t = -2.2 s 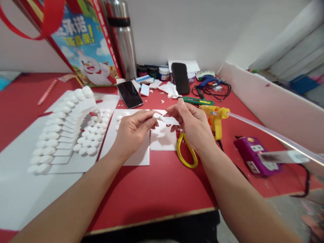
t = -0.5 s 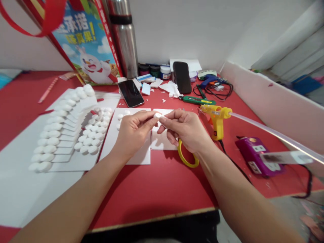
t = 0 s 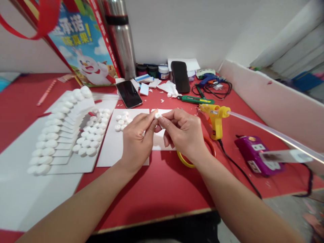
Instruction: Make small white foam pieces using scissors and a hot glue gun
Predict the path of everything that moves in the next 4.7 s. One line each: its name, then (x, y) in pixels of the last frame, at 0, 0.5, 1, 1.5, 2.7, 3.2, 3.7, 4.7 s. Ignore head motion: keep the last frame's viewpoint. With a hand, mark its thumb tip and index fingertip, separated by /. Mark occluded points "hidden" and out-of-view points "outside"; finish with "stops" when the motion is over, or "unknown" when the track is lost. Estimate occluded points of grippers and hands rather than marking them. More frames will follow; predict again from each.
right hand: (156, 114)/(160, 124) (156, 115)/(160, 124) (156, 115)/(159, 125) (159, 114)/(163, 119) (157, 117)/(162, 127) (163, 107)/(160, 123) (159, 117)/(161, 120) (161, 121)/(162, 129)

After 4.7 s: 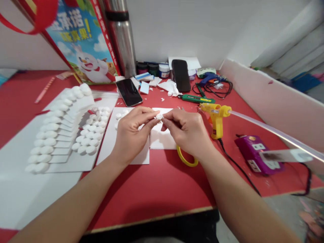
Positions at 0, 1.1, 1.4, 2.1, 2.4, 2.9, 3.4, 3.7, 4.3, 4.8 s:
small white foam piece: (159, 117) (157, 117) (151, 117) (160, 119) (158, 119) (159, 120) (150, 112) (147, 109) (152, 113) (152, 113)
yellow hot glue gun: (217, 113) (217, 113) (217, 113) (217, 113) (217, 113) (215, 116) (204, 102) (197, 111) (189, 117) (185, 120)
left hand: (161, 119)/(165, 114) (161, 118)/(161, 117) (155, 121)/(159, 115) (163, 120)/(162, 119) (162, 119)/(161, 118) (163, 121)/(158, 120) (152, 111)/(150, 115) (151, 110)/(147, 112) (153, 113)/(150, 113) (155, 115)/(151, 113)
right hand: (162, 119)/(163, 127) (161, 124)/(161, 122) (175, 112)/(173, 113) (169, 117)/(169, 120) (201, 133)/(208, 138) (205, 120)/(212, 129) (187, 113)/(185, 119) (182, 122)/(185, 134) (177, 127)/(187, 139) (175, 129)/(184, 139)

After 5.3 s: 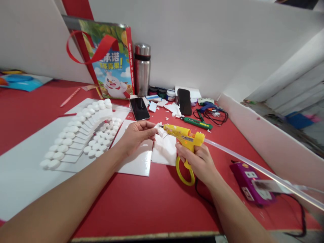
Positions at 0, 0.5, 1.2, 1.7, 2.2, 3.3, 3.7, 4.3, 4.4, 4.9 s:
small white foam piece: (159, 128) (157, 127) (158, 128) (157, 127) (159, 129) (161, 131) (163, 133) stops
yellow hot glue gun: (187, 138) (189, 138) (188, 139) (191, 137) (208, 132) (210, 136) stops
left hand: (160, 129)/(157, 128) (157, 127)/(155, 129) (158, 128)/(156, 130) (157, 128)/(155, 130) (160, 131)/(159, 132) (163, 133)/(160, 131) (164, 134)/(160, 133) stops
right hand: (177, 144)/(185, 157) (178, 144)/(184, 157) (177, 146)/(183, 157) (179, 143)/(185, 155) (198, 134)/(202, 143) (170, 123)/(167, 123) (169, 130)/(166, 131) (166, 132)/(166, 132) stops

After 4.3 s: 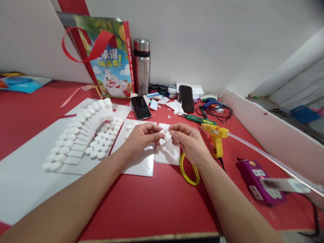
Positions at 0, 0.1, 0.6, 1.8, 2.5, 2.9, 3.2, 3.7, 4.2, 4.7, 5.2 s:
small white foam piece: (167, 133) (167, 133) (165, 133) (160, 128) (161, 128) (161, 129) (162, 131) (164, 133) stops
left hand: (167, 135)/(163, 133) (167, 135)/(164, 133) (167, 135)/(164, 133) (162, 128)/(162, 124) (163, 129)/(163, 126) (162, 128)/(163, 126) (163, 129)/(164, 127) (165, 132)/(165, 129) (166, 133)/(163, 133) (167, 134)/(163, 134) (168, 136)/(162, 137)
right hand: (169, 132)/(169, 131) (169, 132)/(169, 132) (170, 134)/(167, 132) (170, 135)/(163, 125) (168, 138)/(162, 126) (168, 138)/(161, 127) (169, 138)/(161, 129) (173, 138)/(161, 132) (173, 137)/(162, 132) (171, 138)/(162, 133) (169, 140)/(163, 138)

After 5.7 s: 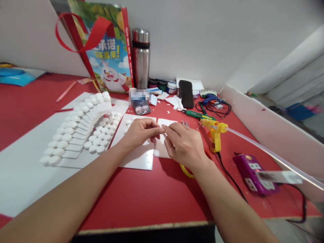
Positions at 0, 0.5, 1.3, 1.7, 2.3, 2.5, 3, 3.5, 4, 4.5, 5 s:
small white foam piece: (164, 130) (161, 124) (161, 128) (164, 131) (164, 126) (166, 127) (164, 126) (164, 127) (163, 126) (161, 124) (161, 124)
left hand: (167, 131)/(161, 132) (162, 121)/(157, 129) (165, 126)/(160, 131) (169, 129)/(162, 135) (167, 126)/(165, 125) (167, 127)/(167, 125) (166, 125)/(167, 123) (168, 126)/(168, 125) (166, 125)/(167, 127) (163, 124)/(164, 124) (163, 123)/(164, 123)
right hand: (168, 134)/(162, 130) (173, 128)/(163, 120) (170, 134)/(159, 129) (172, 135)/(162, 134) (174, 122)/(172, 119) (169, 122)/(173, 127) (166, 124)/(170, 128) (166, 127)/(167, 130) (169, 126)/(172, 132) (211, 141)/(220, 145) (217, 136)/(222, 140)

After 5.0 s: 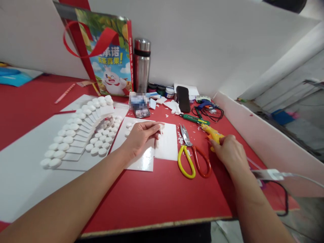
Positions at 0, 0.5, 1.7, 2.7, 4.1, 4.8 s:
small white foam piece: (161, 127) (160, 126) (154, 121) (155, 123) (153, 119) (157, 122)
yellow hot glue gun: (214, 134) (210, 126) (186, 113) (180, 126) (187, 126) (215, 134)
left hand: (163, 126)/(164, 127) (162, 125)/(164, 125) (155, 120)/(156, 121) (156, 121)/(158, 122) (154, 118)/(155, 116) (158, 121)/(159, 119)
right hand: (212, 139)/(216, 142) (209, 136)/(210, 137) (182, 124)/(179, 127) (171, 133)/(173, 148) (175, 132)/(175, 145) (205, 133)/(202, 134)

